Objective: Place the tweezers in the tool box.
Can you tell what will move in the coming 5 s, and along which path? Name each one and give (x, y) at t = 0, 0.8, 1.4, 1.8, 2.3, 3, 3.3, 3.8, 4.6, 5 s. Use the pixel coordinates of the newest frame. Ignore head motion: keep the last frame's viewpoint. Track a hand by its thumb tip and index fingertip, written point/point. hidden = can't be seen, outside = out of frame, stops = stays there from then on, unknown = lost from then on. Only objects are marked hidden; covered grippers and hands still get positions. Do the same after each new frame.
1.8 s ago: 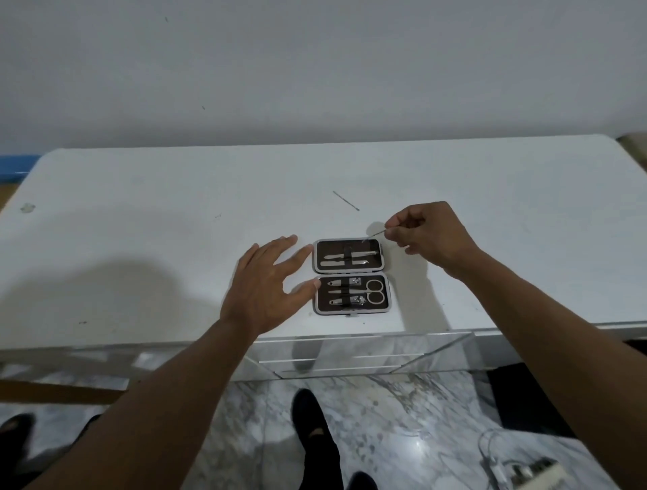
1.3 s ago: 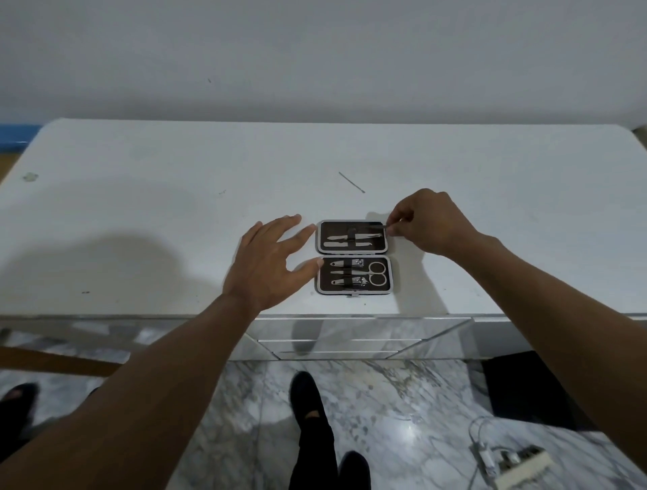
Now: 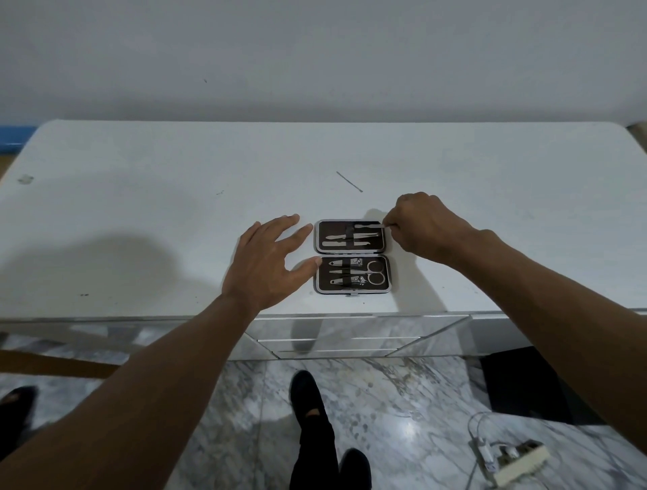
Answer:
thin metal manicure tool with flat tip: (372, 225) (356, 228) (344, 228) stops
thin metal pick-like tool: (350, 182) (350, 182) (350, 182) (350, 182) (350, 182) (360, 200) (365, 209) (374, 225) (363, 229) (355, 232)
right hand: (402, 223)/(391, 226) (381, 224)/(373, 231) (365, 222)/(358, 229) (386, 189)/(380, 193) (356, 177)/(359, 177) (345, 168)/(358, 170) (367, 190)/(368, 182) (393, 222)/(380, 222) (384, 226)/(377, 231) (376, 224)/(368, 229)

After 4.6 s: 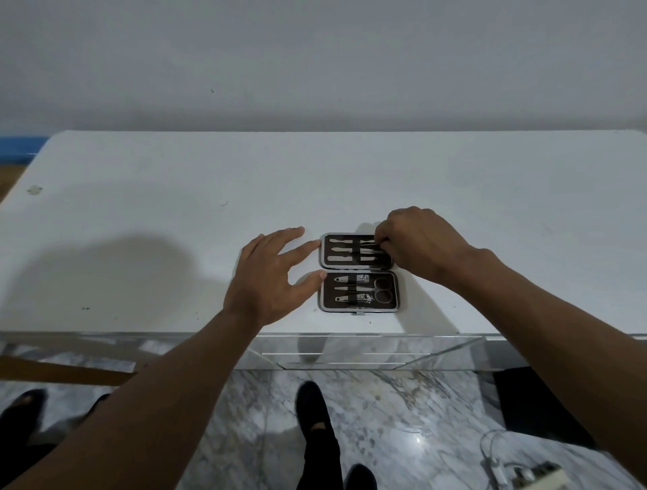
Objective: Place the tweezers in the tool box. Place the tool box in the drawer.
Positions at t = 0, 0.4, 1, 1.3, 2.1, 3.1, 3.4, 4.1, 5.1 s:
thin metal pick-like tool: (370, 243) (361, 246) (355, 245) (366, 245) (373, 246) (373, 246) hidden hidden hidden
left hand: (319, 269)/(315, 240) (319, 268)/(315, 240) (319, 268)/(315, 240) (319, 270)/(314, 242) (322, 270)/(317, 246) (324, 270)/(327, 243) (313, 264)/(333, 260) (326, 292)/(324, 276) (335, 385)/(330, 360)
right hand: (392, 241)/(384, 246) (383, 238)/(375, 243) (374, 235)/(363, 242) (382, 231)/(372, 234) (393, 288)/(387, 274) (386, 273)/(383, 253) (394, 229)/(390, 256) (386, 294)/(395, 274) (371, 379)/(378, 359)

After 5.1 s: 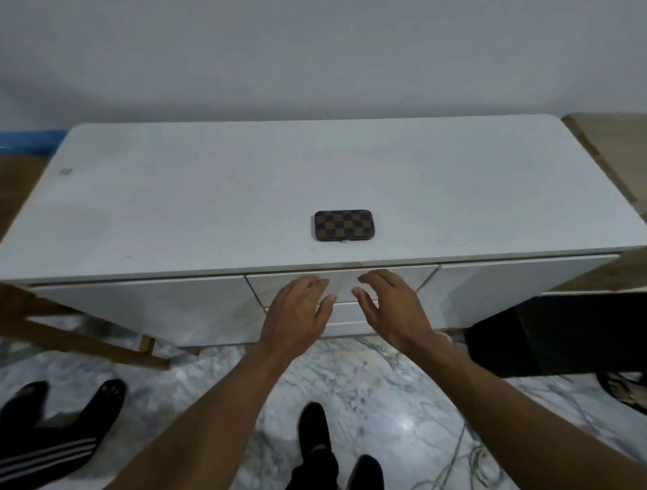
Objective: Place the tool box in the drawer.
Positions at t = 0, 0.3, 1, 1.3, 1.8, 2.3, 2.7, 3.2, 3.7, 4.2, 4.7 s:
brown checkered manicure tool case: (344, 225) (344, 225) (344, 225) (344, 225) (344, 225) (344, 225) (344, 225) (340, 228) (341, 225) (347, 265) (346, 317)
white drawer: (344, 285) (342, 286) (348, 316) (353, 362) (359, 404) (359, 403) (349, 400) stops
left hand: (331, 294)/(325, 284) (330, 303)/(314, 279) (334, 332)/(317, 305) (335, 385)/(320, 352) (344, 446)/(322, 392) (337, 429)/(324, 389) (314, 329)/(305, 309) (306, 244)/(295, 217) (307, 244)/(296, 219) (308, 252)/(295, 225) (309, 267)/(294, 238)
right hand: (356, 290)/(361, 280) (353, 296)/(364, 265) (367, 322)/(372, 306) (375, 383)/(381, 355) (382, 423)/(389, 397) (381, 419)/(390, 404) (361, 335)/(369, 329) (340, 240)/(346, 218) (339, 242)/(343, 218) (341, 286)/(352, 253) (342, 339)/(351, 302)

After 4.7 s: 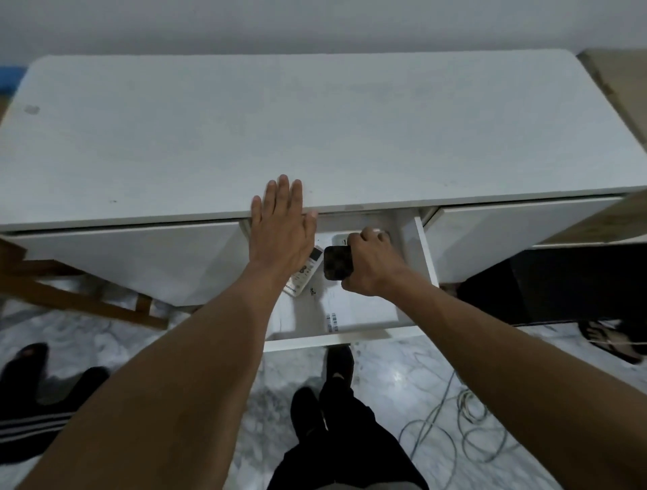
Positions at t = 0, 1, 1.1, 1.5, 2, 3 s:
brown checkered manicure tool case: (347, 263) (340, 270) (340, 270) (348, 270) (356, 294) (356, 294)
white drawer: (354, 338) (354, 338) (354, 338) (354, 338) (358, 339) (346, 255)
left hand: (309, 210)/(292, 180) (315, 221)/(292, 185) (315, 222)/(292, 186) (316, 218)/(295, 185) (338, 355)/(319, 309) (329, 277)/(308, 241)
right hand: (344, 283)/(352, 248) (345, 283)/(346, 252) (346, 283)/(345, 253) (349, 276)/(358, 260) (367, 331)/(374, 308) (362, 273)/(375, 233)

